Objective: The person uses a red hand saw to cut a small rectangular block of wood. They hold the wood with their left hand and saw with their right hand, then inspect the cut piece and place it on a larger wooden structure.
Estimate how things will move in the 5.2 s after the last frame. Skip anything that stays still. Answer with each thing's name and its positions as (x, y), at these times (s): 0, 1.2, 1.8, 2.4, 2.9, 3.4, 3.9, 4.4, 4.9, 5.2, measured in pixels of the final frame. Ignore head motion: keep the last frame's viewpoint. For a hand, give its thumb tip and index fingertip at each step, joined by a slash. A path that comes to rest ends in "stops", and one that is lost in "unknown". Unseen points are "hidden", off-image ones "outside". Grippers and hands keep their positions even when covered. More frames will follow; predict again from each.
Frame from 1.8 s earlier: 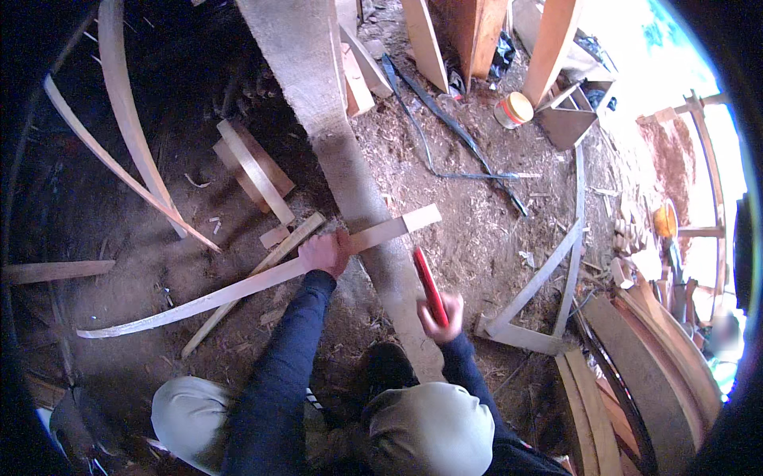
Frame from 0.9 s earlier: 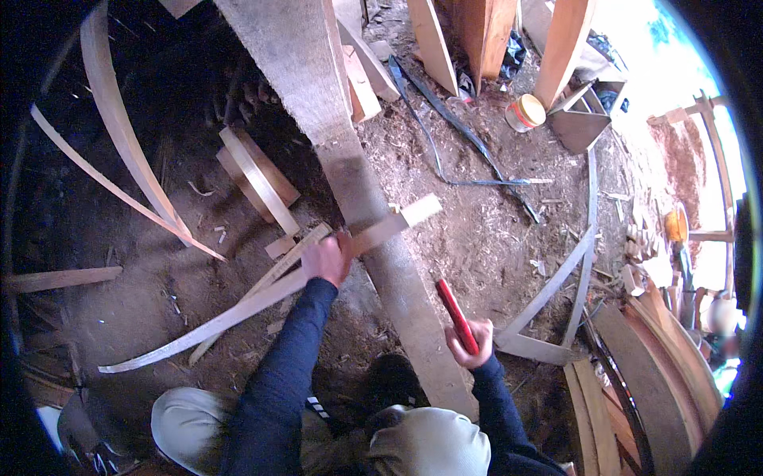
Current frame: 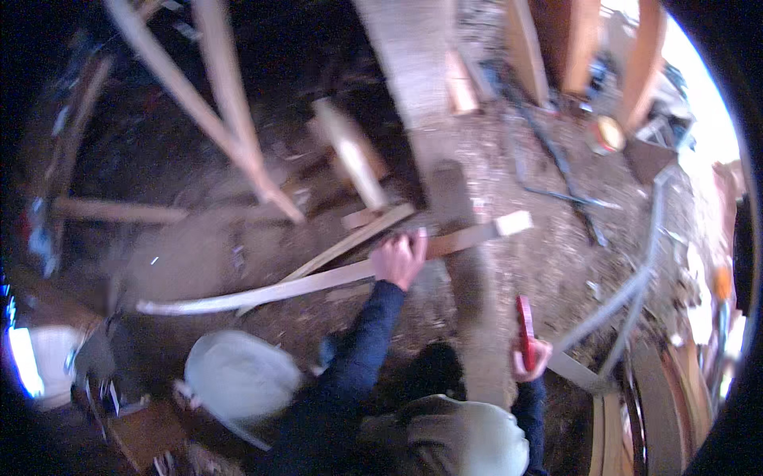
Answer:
red-handled hand saw: (522, 302) (506, 315) (514, 313) (521, 306) (506, 241) (517, 297) (509, 260) (509, 280) (505, 278) (507, 288)
long curved wooden strip: (334, 277) (349, 245) (356, 251) (353, 247) (350, 246) (343, 253) (344, 243) (346, 248) (340, 250) (340, 249)
left hand: (428, 231)/(417, 245) (425, 217)/(410, 228) (426, 218)/(410, 228) (419, 214)/(403, 224) stops
right hand: (523, 344)/(525, 353) (492, 357)/(493, 360) (504, 349)/(507, 361) (511, 340)/(514, 349) (503, 306)/(508, 313) (508, 335)/(510, 344) (501, 318)/(504, 323) (502, 325)/(504, 330) (499, 319)/(502, 329) (498, 328)/(500, 331)

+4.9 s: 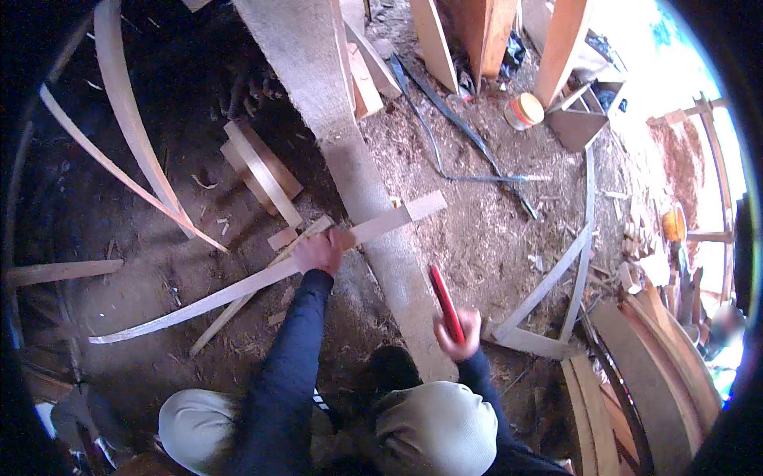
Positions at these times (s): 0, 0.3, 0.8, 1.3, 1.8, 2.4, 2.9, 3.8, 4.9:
red-handled hand saw: (434, 271) (438, 280) (413, 233) (424, 270) (420, 267) (419, 254) (427, 279) (424, 273) (430, 291)
right hand: (437, 312)/(443, 321) (438, 321)/(441, 324) (425, 301)/(433, 303) (425, 319)/(433, 315) (425, 319)/(431, 320) (426, 315)/(432, 315) (428, 330)/(433, 327) (428, 324)/(434, 325) (432, 336)/(435, 337)

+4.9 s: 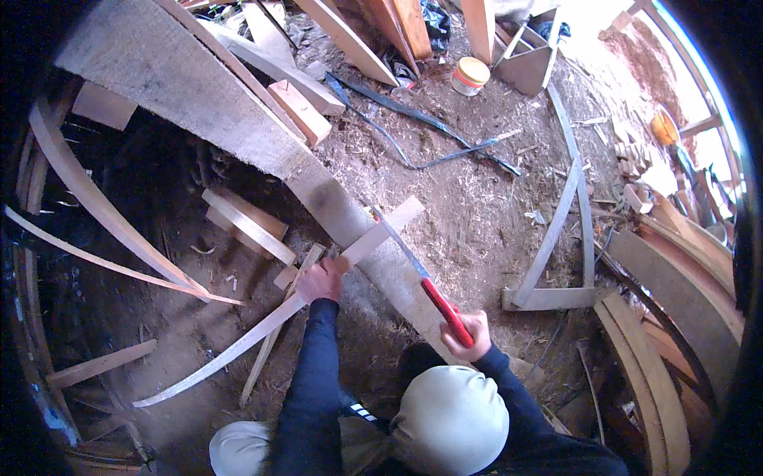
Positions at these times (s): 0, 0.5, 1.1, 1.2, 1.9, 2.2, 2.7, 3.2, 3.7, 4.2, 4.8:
red-handled hand saw: (426, 282) (395, 242) (406, 251) (402, 247) (424, 274) (393, 236) (421, 269) (391, 235) (413, 253) (433, 282) (428, 277)
long curved wooden strip: (284, 312) (283, 312) (284, 310) (284, 308) (279, 312) (286, 308) (284, 309) (284, 308) (288, 308) (266, 297) (267, 294)
left hand: (325, 256)/(320, 272) (325, 255)/(320, 269) (324, 255)/(320, 268) (326, 254)/(322, 268) (323, 256)/(319, 268) (324, 253)/(318, 267) (322, 252)/(319, 266) (321, 254)/(317, 267) (313, 248)/(310, 265) (316, 243)/(314, 256) (323, 237)/(320, 251)
right hand: (441, 324)/(445, 324) (428, 306)/(437, 308) (431, 309)/(438, 308) (427, 301)/(434, 299) (440, 317)/(447, 316) (422, 295)/(429, 292) (442, 314)/(445, 310) (420, 293)/(428, 290) (442, 303)/(448, 301) (450, 329)/(455, 334) (442, 323)/(450, 330)

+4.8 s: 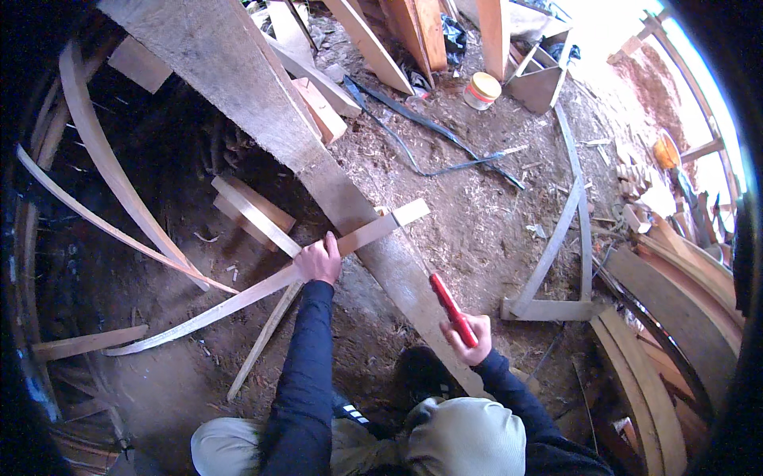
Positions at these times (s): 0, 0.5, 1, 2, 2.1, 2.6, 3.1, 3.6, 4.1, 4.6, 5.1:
red-handled hand saw: (434, 278) (434, 279) (439, 286) (459, 290) (463, 286) (440, 270) (450, 277) (470, 259) (494, 271) (494, 270) (510, 264)
long curved wooden strip: (268, 286) (277, 284) (278, 283) (284, 291) (284, 290) (284, 300) (284, 302) (276, 308) (285, 304) stops
small pale wooden offcut block: hidden hidden hidden hidden hidden hidden hidden (414, 223) (414, 223) (428, 210) (444, 195)
left hand: (331, 234)/(326, 248) (328, 234)/(323, 247) (326, 228)/(319, 244) (325, 235)/(322, 251) (325, 235)/(322, 250) (333, 239)/(328, 255) (334, 245)/(326, 260) (333, 243)/(330, 259) (408, 215)/(402, 211) (420, 221)/(420, 216) (445, 213)/(440, 201)
right hand: (444, 325)/(452, 333) (448, 335)/(450, 333) (456, 337)/(460, 337) (481, 339)/(491, 346) (483, 340)/(495, 347) (462, 322)/(467, 324) (465, 324)/(469, 326) (480, 313)/(486, 321) (483, 313)/(492, 319) (474, 318)/(492, 320) (498, 304)/(503, 316)

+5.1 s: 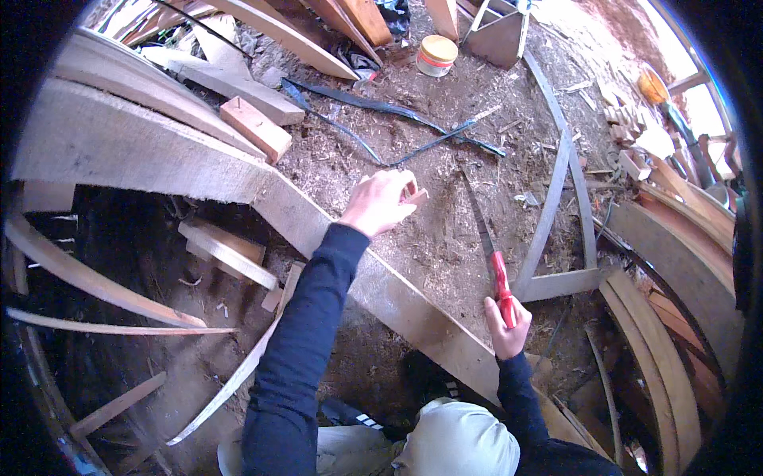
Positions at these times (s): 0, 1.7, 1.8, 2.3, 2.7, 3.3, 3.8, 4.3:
red-handled hand saw: (496, 255) (418, 323) (418, 323) (418, 323) (419, 320) (423, 321) (417, 321) (429, 314)
small pale wooden offcut block: (409, 190) (378, 271) stops
left hand: (412, 211)/(405, 199) (376, 267)/(373, 262) (376, 267)/(373, 262) (376, 270)/(372, 266) (373, 264)/(369, 259) (371, 265)/(368, 255) (378, 265)/(376, 261) (375, 267)/(371, 262)
right hand: (488, 303)/(496, 313) (426, 372)/(430, 374) (426, 373)/(430, 375) (429, 374)/(430, 377) (429, 372)/(431, 373) (432, 373)/(433, 375) (429, 374)/(430, 374) (439, 366)/(440, 368)

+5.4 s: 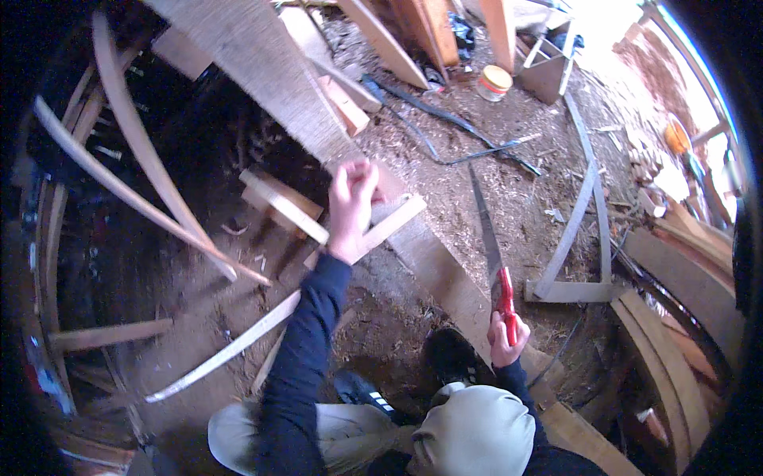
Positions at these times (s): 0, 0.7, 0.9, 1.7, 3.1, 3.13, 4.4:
small pale wooden offcut block: (374, 190) (356, 179) (364, 193) (364, 193) (364, 193) (364, 193) (355, 177)
small pinkish wooden block: (312, 258) (312, 258) (318, 260) (347, 193) (356, 188) (363, 188) (351, 174)
left hand: (373, 171)/(370, 164) (340, 192)/(341, 180) (328, 233)/(323, 229) (337, 195)/(330, 192) (367, 185)/(349, 174) (368, 185)/(349, 170) (360, 176)/(356, 157)

